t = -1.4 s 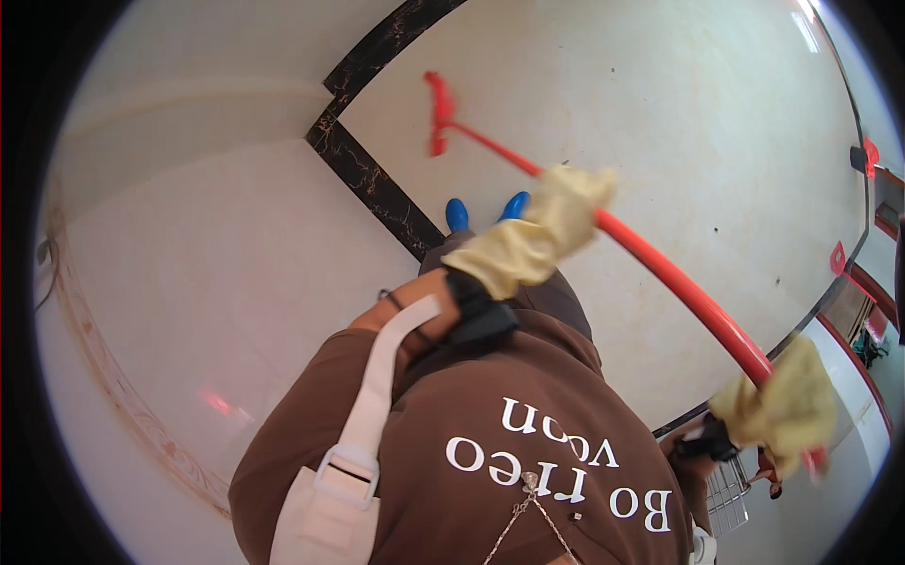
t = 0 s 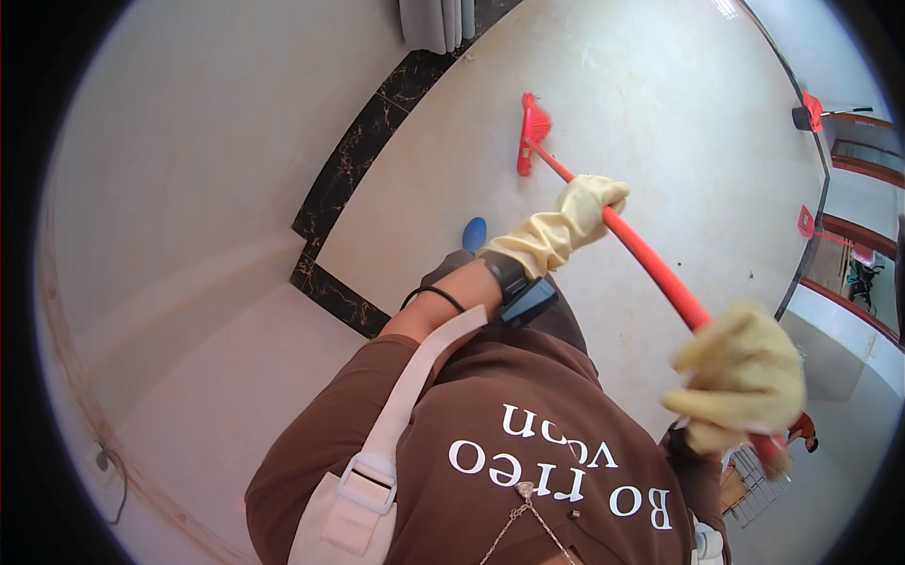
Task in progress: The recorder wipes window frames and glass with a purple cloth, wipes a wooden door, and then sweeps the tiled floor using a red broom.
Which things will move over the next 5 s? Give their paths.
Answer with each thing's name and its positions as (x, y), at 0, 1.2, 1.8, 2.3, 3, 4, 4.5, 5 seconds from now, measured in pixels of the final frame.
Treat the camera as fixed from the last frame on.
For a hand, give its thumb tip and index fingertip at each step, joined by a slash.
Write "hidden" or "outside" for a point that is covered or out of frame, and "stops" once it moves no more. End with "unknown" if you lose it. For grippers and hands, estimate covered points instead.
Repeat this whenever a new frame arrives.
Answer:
red broom: (619, 227) (533, 169) (555, 179) (578, 144) (696, 186) (603, 162) (658, 277) (604, 361)
left hand: (619, 208)/(622, 206) (510, 155)/(516, 147) (538, 164)/(541, 154) (565, 145)/(567, 139) (649, 175)/(651, 168) (531, 146)/(541, 144) (619, 255)/(624, 252) (532, 330)/(536, 339)
right hand: (689, 421)/(687, 412) (697, 298)/(683, 272) (768, 384)/(758, 390) (824, 356)/(766, 339) (805, 477)/(797, 454) (755, 356)/(723, 354) (634, 484)/(647, 488) (684, 528)/(651, 503)

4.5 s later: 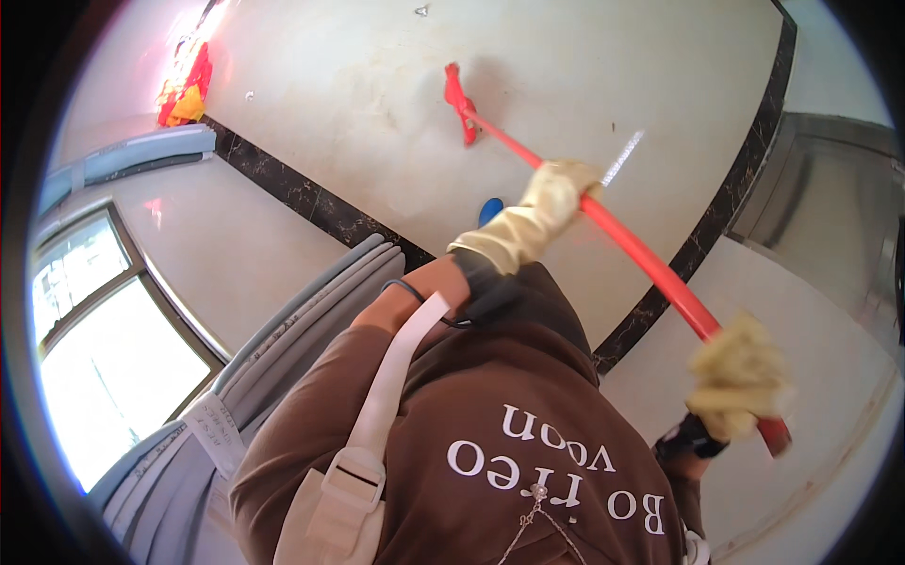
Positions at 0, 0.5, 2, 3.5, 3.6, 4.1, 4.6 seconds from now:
red broom: (597, 213) (656, 292) (701, 297) (759, 118) (810, 156) (766, 91) (763, 10)
left hand: (599, 199)/(596, 195) (631, 297)/(644, 297) (668, 289)/(681, 292) (713, 124)/(715, 124) (770, 165)/(774, 167) (712, 101)/(719, 102) (731, 64)/(738, 64)
right hand: (697, 411)/(708, 410) (716, 463)/(696, 434) (722, 531)/(713, 533) (861, 229)/(853, 219) (902, 298)/(897, 295) (877, 168)/(854, 164) unknown

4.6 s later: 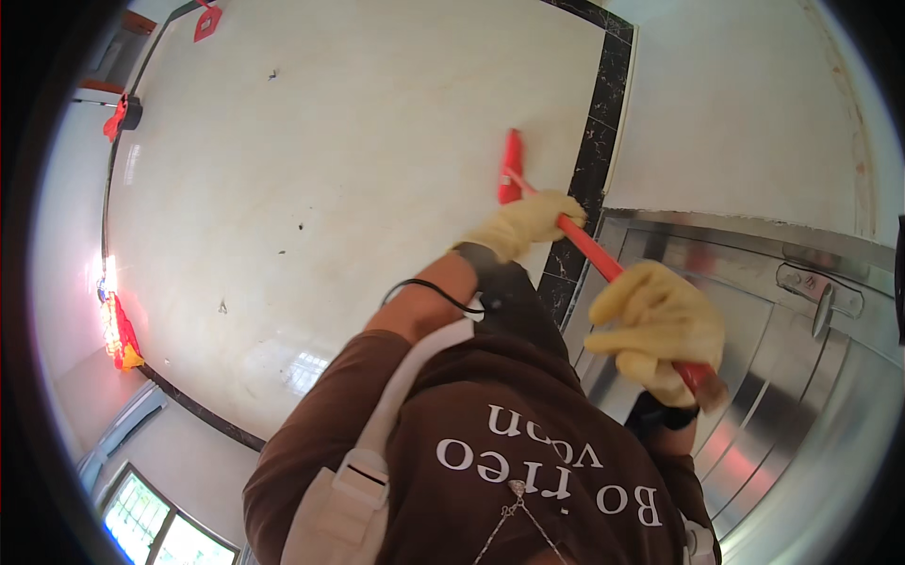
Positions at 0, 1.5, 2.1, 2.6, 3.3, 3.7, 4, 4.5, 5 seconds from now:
red broom: (574, 233) (679, 65) (690, 8) (569, 4) outside outside outside outside outside
left hand: (569, 227)/(574, 228) (632, 111)/(636, 106) (657, 60)/(662, 55) (527, 63)/(531, 56) (537, 11)/(541, 4) outside outside outside outside
right hand: (611, 384)/(599, 346) (859, 98)/(836, 112) unknown

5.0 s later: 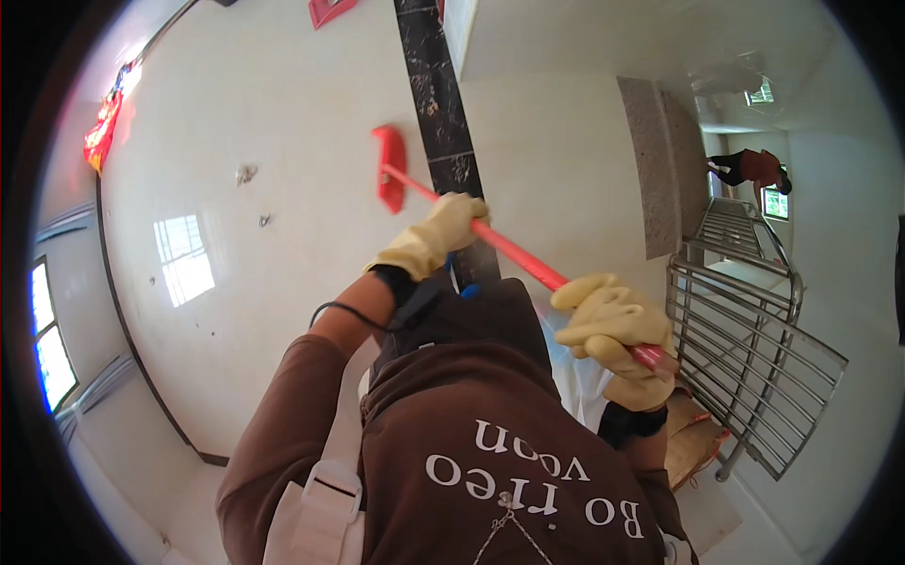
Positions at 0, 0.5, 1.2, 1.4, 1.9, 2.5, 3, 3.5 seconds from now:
red broom: (488, 234) (622, 209) (581, 160) (665, 166) (513, 176) (495, 112) (408, 60) (373, 51)
left hand: (483, 229)/(487, 227) (618, 205)/(615, 201) (540, 169)/(540, 163) (653, 182)/(652, 153) (498, 187)/(500, 181) (526, 129)/(522, 122) (453, 94)/(447, 84) (433, 89)/(430, 86)
right hand: (590, 369)/(575, 340) (731, 452)/(718, 421) (762, 220)/(732, 219) (840, 250)/(819, 242) (668, 187)/(637, 195) (596, 133)/(581, 154) outside outside

